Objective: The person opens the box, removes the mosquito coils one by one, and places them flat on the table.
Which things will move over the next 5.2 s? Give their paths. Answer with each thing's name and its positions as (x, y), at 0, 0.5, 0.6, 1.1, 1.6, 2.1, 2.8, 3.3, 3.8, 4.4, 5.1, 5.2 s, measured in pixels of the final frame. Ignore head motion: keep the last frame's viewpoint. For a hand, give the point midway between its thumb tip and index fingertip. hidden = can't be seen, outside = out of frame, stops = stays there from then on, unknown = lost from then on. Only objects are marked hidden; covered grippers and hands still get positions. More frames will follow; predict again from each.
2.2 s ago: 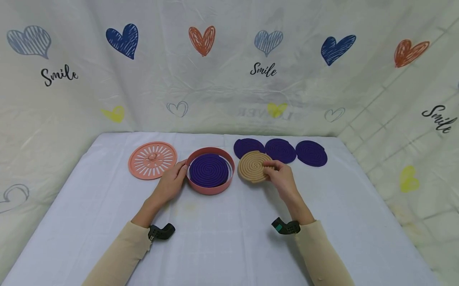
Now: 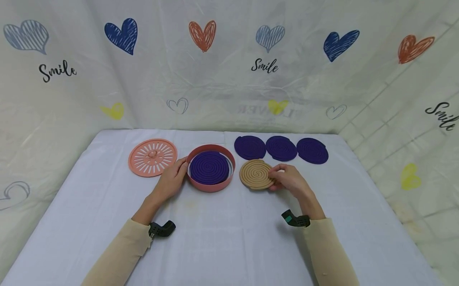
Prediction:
right hand: (275, 174) (279, 172) (279, 172) (280, 173) (280, 172) (284, 170) (280, 167) (276, 164) (270, 162) (259, 156) (248, 153) (246, 153)

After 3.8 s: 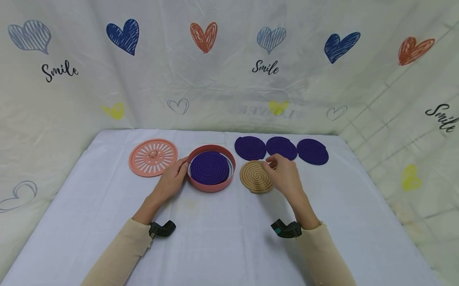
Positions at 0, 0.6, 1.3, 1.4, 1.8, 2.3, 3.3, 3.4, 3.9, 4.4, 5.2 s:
right hand: (271, 163) (259, 157) (248, 154) (247, 153) (242, 153) (235, 152) (224, 156) (224, 157) (225, 158) (225, 156) (231, 152)

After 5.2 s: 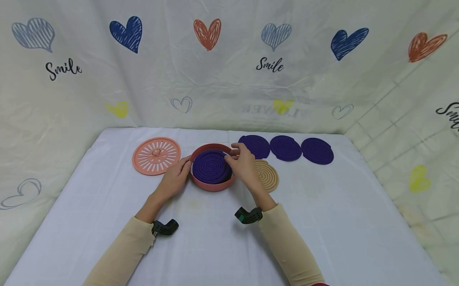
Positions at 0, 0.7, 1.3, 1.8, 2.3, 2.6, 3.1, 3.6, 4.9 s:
right hand: (234, 151) (232, 154) (230, 154) (227, 158) (225, 160) (224, 160) (225, 159) (225, 159) (229, 155)

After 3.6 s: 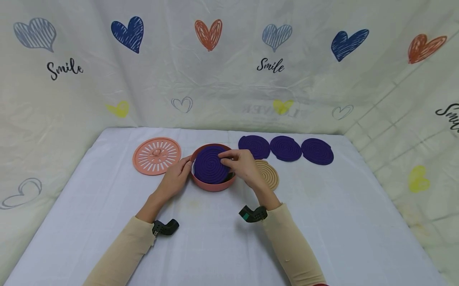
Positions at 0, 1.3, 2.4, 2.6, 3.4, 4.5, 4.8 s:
purple mosquito coil: (213, 163) (215, 161) (227, 157) (230, 156) (245, 155) (262, 154) (266, 153)
right hand: (226, 159) (230, 156) (244, 153) (248, 152) (263, 152) (281, 152) (286, 151)

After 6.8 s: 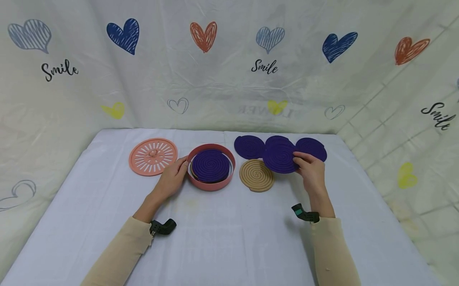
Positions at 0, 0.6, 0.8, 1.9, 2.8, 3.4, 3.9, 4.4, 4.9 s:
purple mosquito coil: (281, 156) (284, 160) (286, 161) (291, 167) (292, 174) stops
right hand: (300, 156) (303, 158) (304, 159) (314, 163) (313, 170) (313, 172) (315, 172) (317, 166) (315, 161)

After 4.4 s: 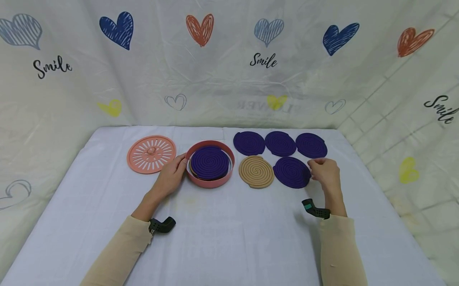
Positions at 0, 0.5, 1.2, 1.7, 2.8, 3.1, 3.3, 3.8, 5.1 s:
right hand: (317, 163) (315, 157) (313, 150) (313, 146) (292, 139) (284, 137) (278, 137) (268, 135) (243, 142)

